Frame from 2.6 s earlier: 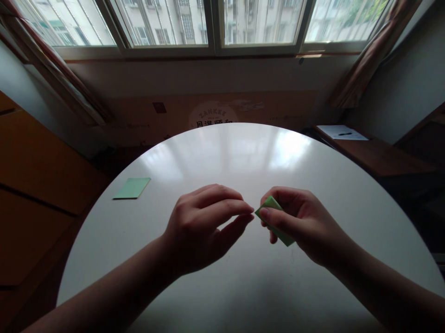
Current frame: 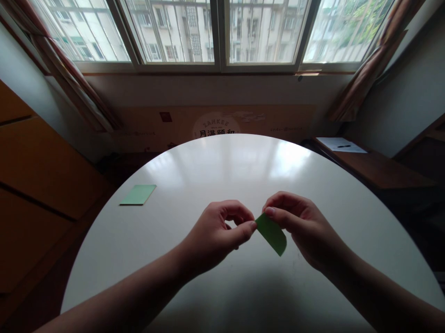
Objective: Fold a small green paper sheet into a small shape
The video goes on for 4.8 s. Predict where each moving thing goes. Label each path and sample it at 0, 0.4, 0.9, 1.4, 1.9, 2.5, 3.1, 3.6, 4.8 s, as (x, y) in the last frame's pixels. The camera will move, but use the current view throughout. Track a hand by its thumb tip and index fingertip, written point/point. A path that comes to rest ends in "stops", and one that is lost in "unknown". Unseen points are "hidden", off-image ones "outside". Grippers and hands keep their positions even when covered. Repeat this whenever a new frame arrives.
left hand: (260, 226)/(256, 230) (256, 225)/(253, 226) (257, 225)/(253, 226) (253, 223)/(255, 218) (252, 224)/(255, 221) (253, 224)/(256, 222) (255, 222)/(257, 220) (253, 222)/(259, 221) (254, 220)/(254, 228)
right hand: (264, 212)/(265, 215) (260, 214)/(257, 215) (257, 222)/(258, 222) (261, 219)/(261, 225) (258, 218)/(259, 225) (259, 219)/(260, 226) (259, 218)/(261, 226) (259, 219)/(261, 227) (262, 211)/(263, 215)

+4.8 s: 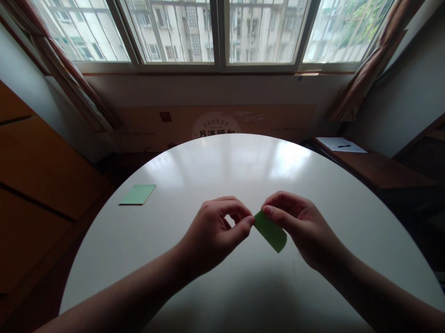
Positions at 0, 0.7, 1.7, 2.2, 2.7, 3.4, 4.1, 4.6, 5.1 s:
folded green paper: (270, 230) (267, 223) (265, 219) (258, 209) (254, 204) (254, 201) (260, 221) (264, 232) (267, 232)
left hand: (254, 220)/(254, 228) (250, 216)/(252, 224) (247, 210)/(248, 219) (244, 205)/(244, 212) (242, 200)/(240, 207) (239, 197)/(235, 205) (253, 208)/(253, 212) (257, 221)/(258, 228) (255, 217)/(256, 222)
right hand: (262, 211)/(263, 215) (260, 212)/(259, 216) (261, 214)/(255, 212) (261, 210)/(256, 212) (261, 209)/(260, 215) (265, 207)/(264, 181) (262, 214)/(264, 218) (261, 218)/(255, 220) (261, 217)/(255, 218)

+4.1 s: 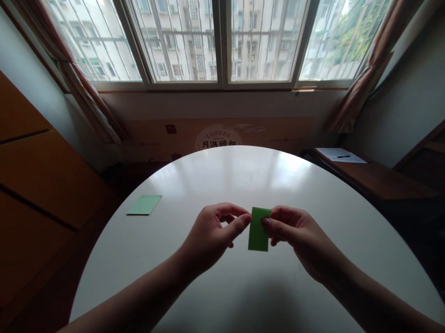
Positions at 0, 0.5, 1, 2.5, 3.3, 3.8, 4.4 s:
folded green paper: (259, 229) (263, 240) (265, 240) (265, 240) (269, 243) (268, 243) (262, 241)
left hand: (253, 218)/(253, 221) (256, 230)/(257, 236) (255, 226)/(256, 230) (256, 225)/(256, 230) (249, 226)/(254, 224) (258, 230)/(256, 232) (255, 230)/(253, 233)
right hand: (261, 223)/(263, 227) (259, 227)/(254, 229) (260, 226)/(255, 227) (261, 225)/(258, 233) (260, 229)/(259, 235) (257, 232)/(258, 236) (262, 222)/(264, 231)

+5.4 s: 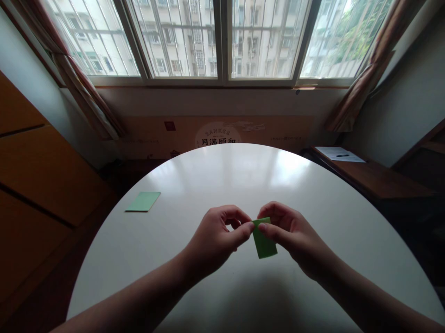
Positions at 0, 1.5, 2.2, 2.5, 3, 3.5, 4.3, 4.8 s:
folded green paper: (264, 239) (259, 229) (254, 218) (255, 217) (250, 212) (252, 216) (259, 232) (259, 239)
left hand: (255, 227)/(253, 232) (252, 218)/(249, 224) (247, 211)/(244, 217) (246, 209)/(242, 214) (243, 205)/(239, 210) (242, 208)/(240, 212) (255, 222)/(254, 227) (255, 225)/(255, 230)
right hand: (257, 227)/(260, 225) (260, 221)/(260, 225) (259, 221)/(258, 222) (259, 220)/(258, 222) (260, 219)/(260, 225) (262, 226)/(257, 205) (260, 228)/(256, 223) (261, 228)/(263, 235)

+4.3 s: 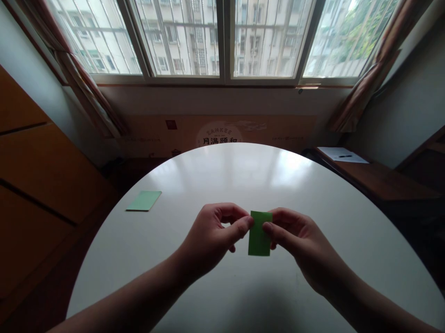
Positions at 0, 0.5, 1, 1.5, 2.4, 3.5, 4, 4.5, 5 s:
folded green paper: (260, 234) (260, 241) (259, 242) (257, 241) (257, 245) (258, 242) (261, 247) (233, 206) (248, 212)
left hand: (256, 223)/(255, 228) (257, 227)/(256, 231) (256, 229)/(254, 233) (255, 227)/(254, 233) (257, 225)/(256, 231) (255, 230)/(257, 234) (258, 232)/(259, 237) (228, 190)/(225, 194) (237, 201)/(235, 206)
right hand: (261, 230)/(257, 225) (263, 229)/(264, 237) (260, 230)/(261, 237) (259, 234)/(260, 235) (259, 232)/(261, 234) (256, 234)/(257, 235) (256, 237)/(258, 238) (265, 216)/(263, 218) (255, 213)/(255, 219)

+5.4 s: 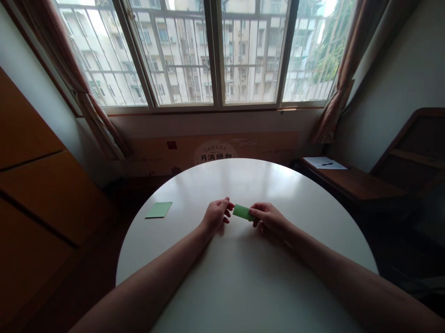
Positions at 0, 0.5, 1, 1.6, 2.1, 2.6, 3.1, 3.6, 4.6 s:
folded green paper: (243, 213) (240, 216) (242, 218) (243, 226) (245, 222) (245, 217) (243, 222) (244, 224) (248, 223)
left hand: (232, 196)/(234, 208) (240, 209)/(233, 216) (240, 210)/(236, 217) (242, 223)/(241, 223) (231, 222)/(232, 223) (239, 214)/(237, 216) (241, 217)/(239, 220) (241, 218)/(239, 221) (248, 220)/(247, 222)
right hand: (247, 210)/(248, 216) (246, 210)/(248, 217) (247, 209)/(246, 211) (246, 221)/(244, 224) (252, 218)/(250, 219) (251, 214)/(250, 215) (245, 220)/(244, 219) (247, 223)/(247, 222) (256, 222)/(254, 221)

